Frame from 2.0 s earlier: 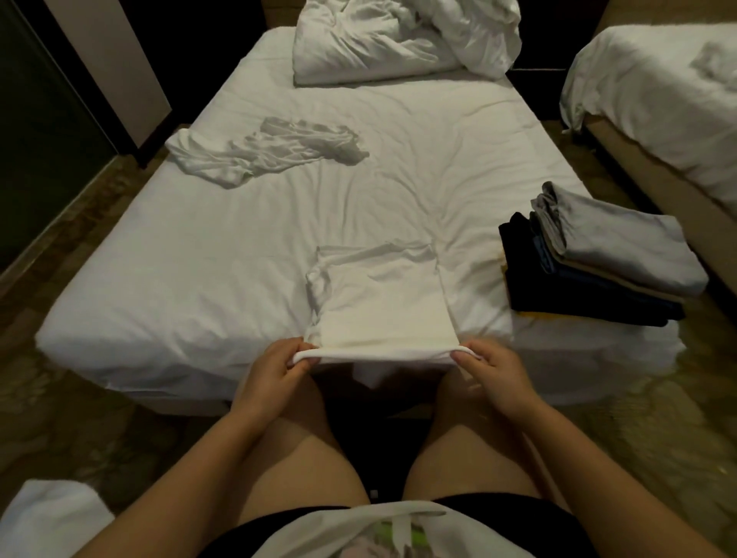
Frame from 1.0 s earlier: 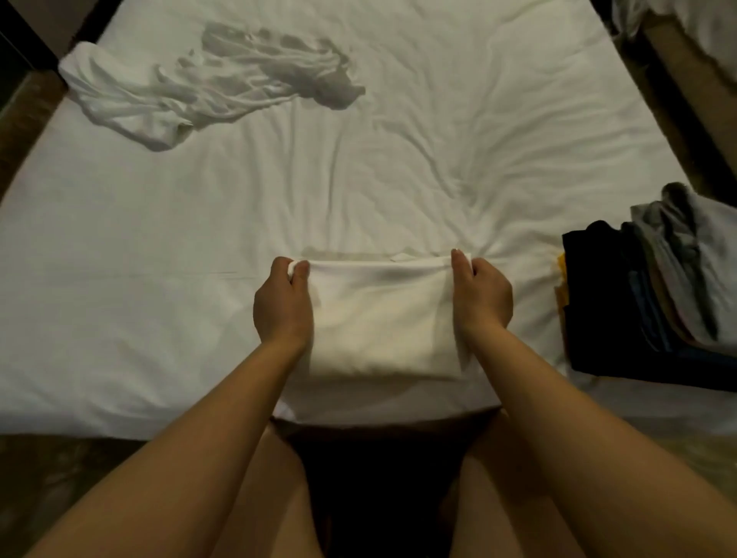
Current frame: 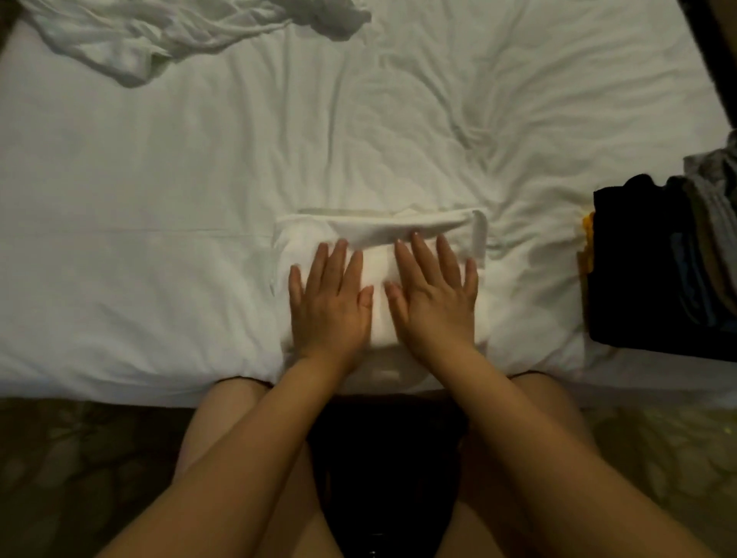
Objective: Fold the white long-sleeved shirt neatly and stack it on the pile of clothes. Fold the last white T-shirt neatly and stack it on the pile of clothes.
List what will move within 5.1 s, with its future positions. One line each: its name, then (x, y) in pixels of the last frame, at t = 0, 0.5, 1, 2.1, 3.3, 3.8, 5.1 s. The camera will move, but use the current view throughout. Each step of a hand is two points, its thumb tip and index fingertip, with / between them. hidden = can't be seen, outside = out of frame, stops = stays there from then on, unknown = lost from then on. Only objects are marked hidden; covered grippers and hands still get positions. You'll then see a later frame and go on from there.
white long-sleeved shirt: (381, 282) (381, 278) (385, 323) (370, 278) outside outside hidden
left hand: (368, 285)/(357, 257) (373, 270)/(360, 226) (325, 327)/(313, 288) (321, 262)/(282, 222) outside outside (164, 143)/(126, 107)
right hand: (389, 281)/(400, 242) (385, 261)/(403, 214) (434, 315)/(453, 270) (387, 250)/(445, 204) outside outside (233, 122)/(246, 46)

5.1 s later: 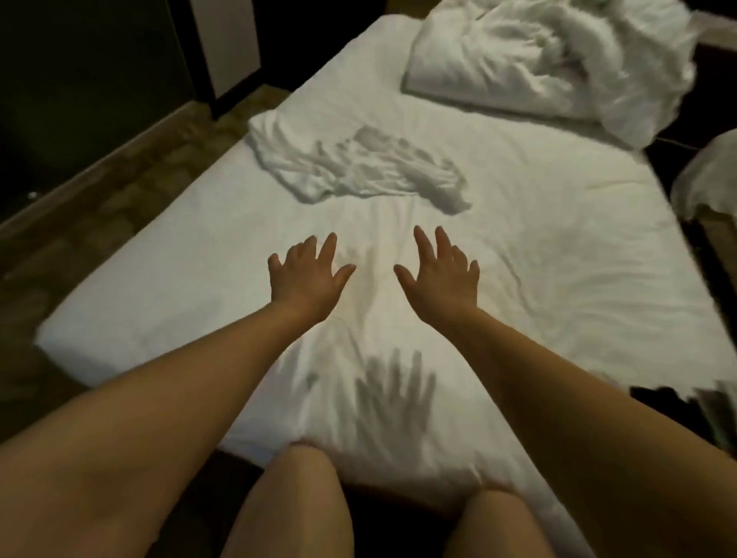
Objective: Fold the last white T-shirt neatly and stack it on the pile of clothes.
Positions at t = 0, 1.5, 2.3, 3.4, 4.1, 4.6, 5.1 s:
white T-shirt with black logo: (351, 167) (368, 275) (390, 386) (396, 349) (444, 339) (424, 369) (427, 353)
left hand: (350, 261)/(330, 231) (330, 320)/(331, 333) (521, 489)/(504, 484) (526, 228)/(523, 269) (564, 388)/(582, 389) (647, 408)/(634, 401) (555, 354)/(564, 369)
right hand: (398, 262)/(420, 224) (418, 322)/(407, 325) (541, 526)/(560, 491) (510, 516)/(528, 484) outside (558, 402)/(552, 310) outside/(716, 364)

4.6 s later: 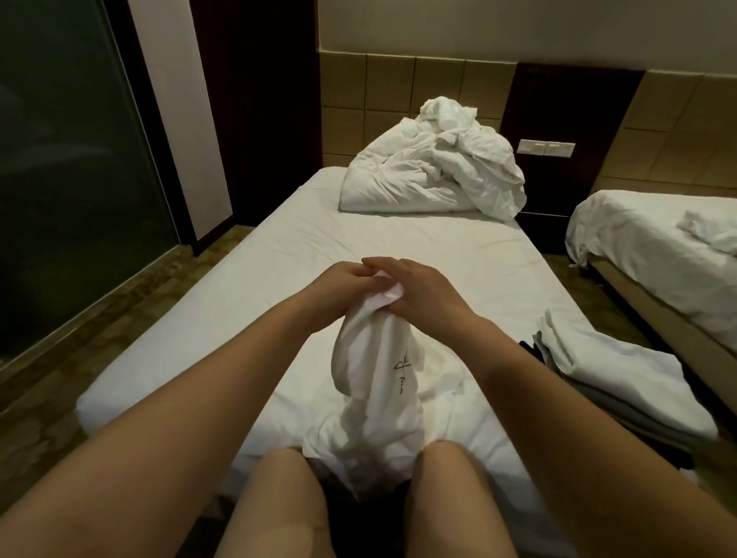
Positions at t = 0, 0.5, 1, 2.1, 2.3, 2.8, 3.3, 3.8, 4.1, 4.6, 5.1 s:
white T-shirt with black logo: (378, 385) (383, 372) (385, 371) (438, 249) (444, 229) (483, 115) (488, 134) (461, 203) (439, 286) (424, 293) (415, 282)
left hand: (394, 280)/(398, 285) (371, 277)/(380, 286) (389, 284)/(385, 283) (358, 164)/(361, 178) (350, 84)/(356, 103) outside outside outside (436, 126)/(446, 130) (448, 133)/(438, 144) (421, 152)/(433, 145)
right hand: (374, 293)/(361, 259) (434, 264)/(437, 273) (423, 248)/(426, 248) (520, 8)/(518, 30) outside outside outside outside/(568, 9) (457, 146)/(438, 150) (437, 179)/(416, 165) (436, 154)/(444, 138)

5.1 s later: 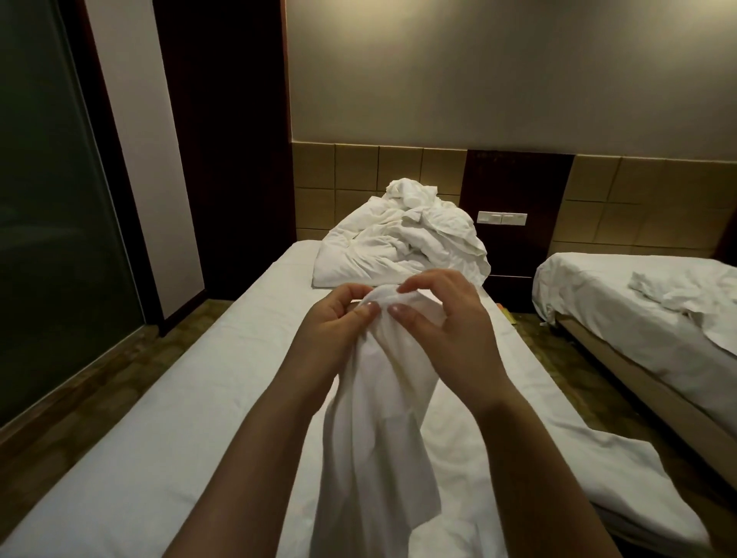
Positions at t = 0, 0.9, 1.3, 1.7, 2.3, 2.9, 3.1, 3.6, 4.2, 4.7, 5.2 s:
white T-shirt with black logo: (378, 437) (381, 412) (391, 380) (415, 373) (401, 363) (402, 351) (403, 363) (439, 351) (468, 210) (434, 321) (424, 292)
left hand: (376, 295)/(386, 292) (383, 292)/(393, 281) (400, 262)/(392, 273) (410, 312)/(395, 311) (348, 246)/(344, 271) (333, 222)/(332, 233) (340, 309)/(324, 306) (383, 326)/(369, 329) (354, 61)/(351, 60) (349, 217)/(346, 224) (306, 130)/(307, 152)
right hand: (390, 301)/(396, 286) (405, 275)/(408, 271) (422, 191)/(420, 188) (434, 179)/(422, 181) (473, 221)/(478, 221) (472, 230)/(468, 229) (468, 216)/(459, 216) (497, 191)/(486, 182) outside (515, 186)/(510, 174) (526, 122)/(515, 110)

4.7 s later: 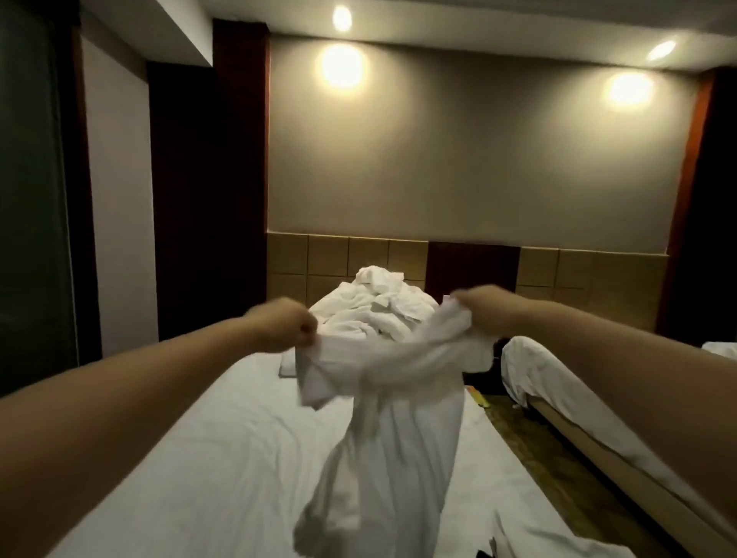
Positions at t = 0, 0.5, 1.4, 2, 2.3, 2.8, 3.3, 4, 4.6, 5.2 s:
white T-shirt with black logo: (397, 426) (386, 399) (422, 424) (397, 450) (386, 373) (388, 353) outside outside outside outside
left hand: (316, 324)/(313, 330) (278, 255)/(279, 271) (278, 239)/(275, 257) (315, 353)/(313, 350) (326, 281)/(321, 280) (286, 355)/(282, 356) outside outside outside outside
right hand: (461, 297)/(456, 286) (461, 252)/(452, 241) (500, 211)/(481, 185) (452, 305)/(450, 304) (438, 245)/(443, 240) (453, 310)/(443, 298) outside outside outside outside

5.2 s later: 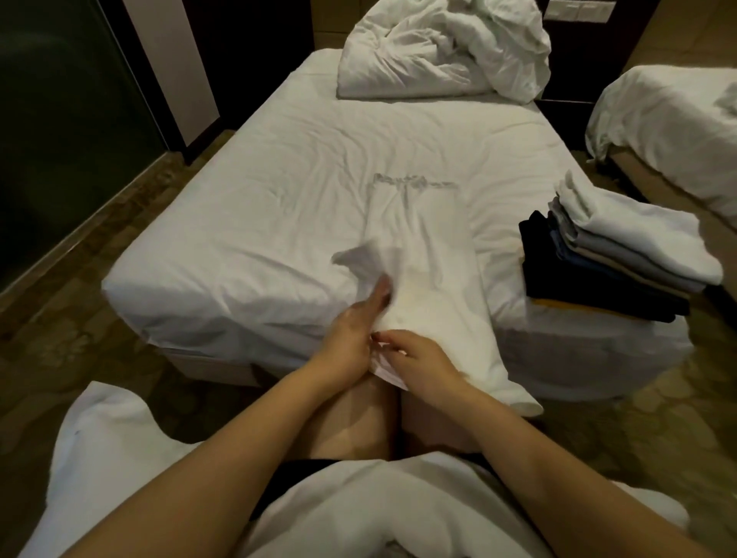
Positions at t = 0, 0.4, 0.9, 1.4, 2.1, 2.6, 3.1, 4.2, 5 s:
white T-shirt with black logo: (424, 288) (422, 287) (422, 287) (421, 274) (427, 257) (421, 302) (423, 249) (416, 250) (413, 254)
left hand: (377, 329)/(386, 269) (352, 352)/(373, 287) (365, 354)/(378, 313) (397, 391)/(397, 329) (362, 283)/(361, 294) (365, 333)/(372, 336) (379, 245)/(395, 256) (389, 250)/(374, 235) (374, 289)/(356, 273)
right hand: (386, 344)/(371, 332) (426, 322)/(425, 295) (420, 334)/(412, 322) (432, 347)/(414, 331) (525, 285)/(534, 273) (506, 349)/(515, 351) (509, 248)/(508, 237) (449, 245)/(457, 248) (456, 297)/(470, 287)

